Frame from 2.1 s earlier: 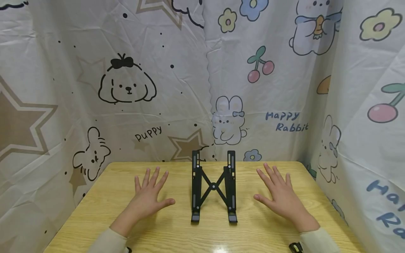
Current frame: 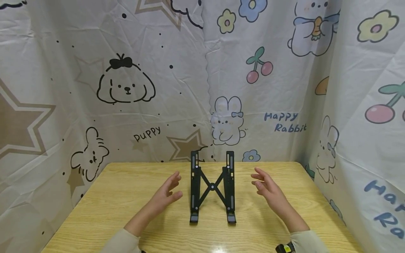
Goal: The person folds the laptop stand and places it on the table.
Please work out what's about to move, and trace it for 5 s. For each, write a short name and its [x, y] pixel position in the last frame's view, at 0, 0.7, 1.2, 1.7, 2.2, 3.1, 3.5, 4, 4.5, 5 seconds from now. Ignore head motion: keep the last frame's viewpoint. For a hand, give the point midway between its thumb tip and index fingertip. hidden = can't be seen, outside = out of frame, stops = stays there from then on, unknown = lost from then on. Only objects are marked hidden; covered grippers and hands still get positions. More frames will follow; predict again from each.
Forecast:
left hand: [181, 180] [185, 177] [188, 179] [191, 183] [193, 186] [194, 186] [195, 187] [199, 187] [201, 186] [203, 186]
right hand: [252, 174] [246, 173] [240, 174] [235, 177] [233, 186] [231, 187] [228, 188] [225, 188] [223, 188] [221, 188]

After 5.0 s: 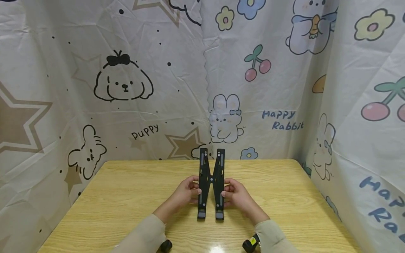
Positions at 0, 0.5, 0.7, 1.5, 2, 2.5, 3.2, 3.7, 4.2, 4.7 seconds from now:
left hand: [202, 184] [206, 184] [207, 184] [207, 184] [206, 186] [205, 197] [207, 201] [208, 203] [205, 201] [199, 197]
right hand: [220, 186] [218, 186] [218, 186] [216, 187] [219, 183] [223, 162] [219, 150] [219, 152] [224, 152] [225, 153]

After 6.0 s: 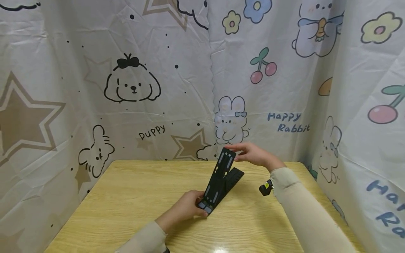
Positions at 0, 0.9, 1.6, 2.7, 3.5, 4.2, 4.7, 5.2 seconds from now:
left hand: [207, 202] [202, 198] [198, 194] [206, 183] [216, 181] [216, 179] stops
right hand: [229, 152] [233, 157] [233, 159] [242, 169] [245, 185] [245, 185] [245, 186] [244, 189]

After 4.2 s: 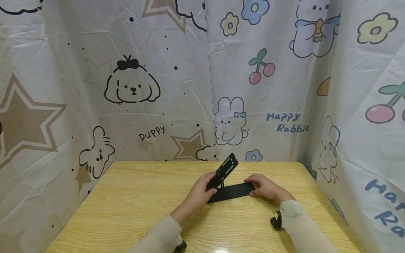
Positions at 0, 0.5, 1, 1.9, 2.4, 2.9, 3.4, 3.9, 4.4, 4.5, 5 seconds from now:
left hand: [215, 179] [215, 178] [214, 176] [211, 175] [209, 174] stops
right hand: [245, 185] [245, 186] [244, 189] [242, 194] [240, 197] [238, 199] [240, 191] [241, 189] [240, 193] [240, 194] [238, 196]

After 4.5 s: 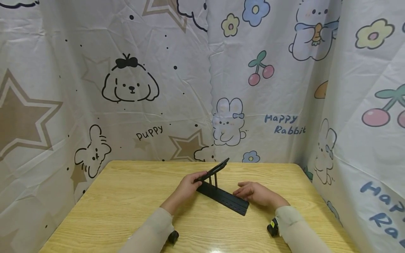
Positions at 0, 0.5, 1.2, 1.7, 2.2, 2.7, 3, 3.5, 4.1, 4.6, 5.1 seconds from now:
black folding laptop stand: [215, 188] [216, 189] [215, 190] [215, 191] [215, 191] [214, 191] [212, 192] [210, 192] stops
right hand: [237, 194] [236, 197] [233, 201] [232, 203] [230, 204] [227, 206] [223, 210] [219, 211] [216, 211] [216, 202] [217, 187]

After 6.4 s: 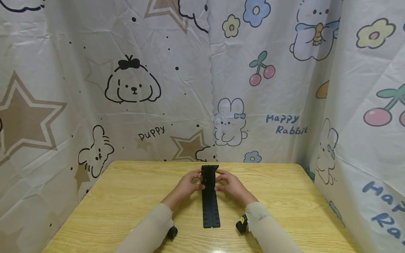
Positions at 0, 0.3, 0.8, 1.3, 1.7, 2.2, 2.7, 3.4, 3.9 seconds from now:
left hand: [204, 183] [204, 184] [203, 185] [204, 182] [205, 179] [206, 177] stops
right hand: [214, 184] [214, 184] [214, 185] [215, 184] [215, 181] [215, 179] stops

